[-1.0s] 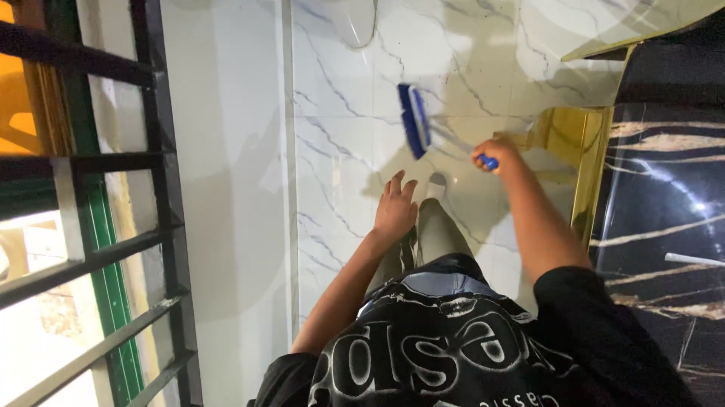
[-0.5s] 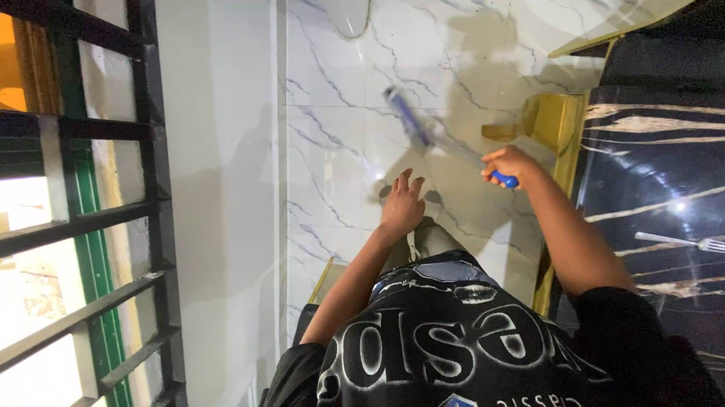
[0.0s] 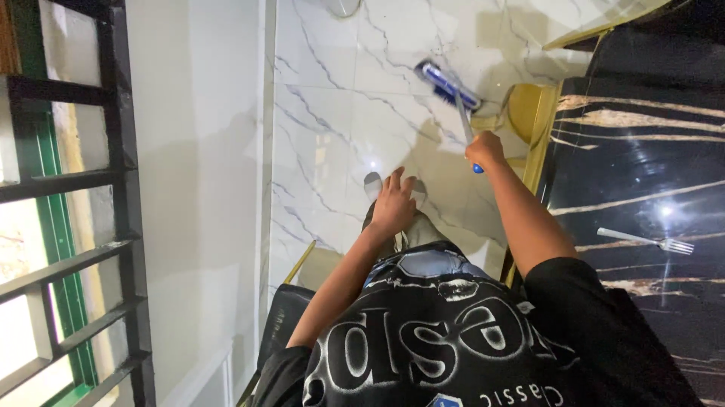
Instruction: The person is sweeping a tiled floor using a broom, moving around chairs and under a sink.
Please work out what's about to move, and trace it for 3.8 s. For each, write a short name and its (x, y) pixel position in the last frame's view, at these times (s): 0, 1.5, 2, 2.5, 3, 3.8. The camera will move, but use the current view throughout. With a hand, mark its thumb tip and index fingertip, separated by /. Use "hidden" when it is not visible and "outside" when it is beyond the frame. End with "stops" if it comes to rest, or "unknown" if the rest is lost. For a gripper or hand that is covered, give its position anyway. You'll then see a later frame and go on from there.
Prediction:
blue broom with grey handle: (458, 99) (381, 86) (469, 17) (394, 10) outside (524, 4)
left hand: (412, 202)/(413, 177) (416, 148)/(413, 119) (418, 104)/(412, 81) (422, 69)/(412, 51) (448, 50)/(438, 30) (478, 54)/(475, 31)
right hand: (467, 154)/(471, 156) (407, 115)/(409, 115) (476, 62)/(478, 60) (428, 37)/(431, 39) (504, 12)/(505, 13) (541, 44)/(545, 48)

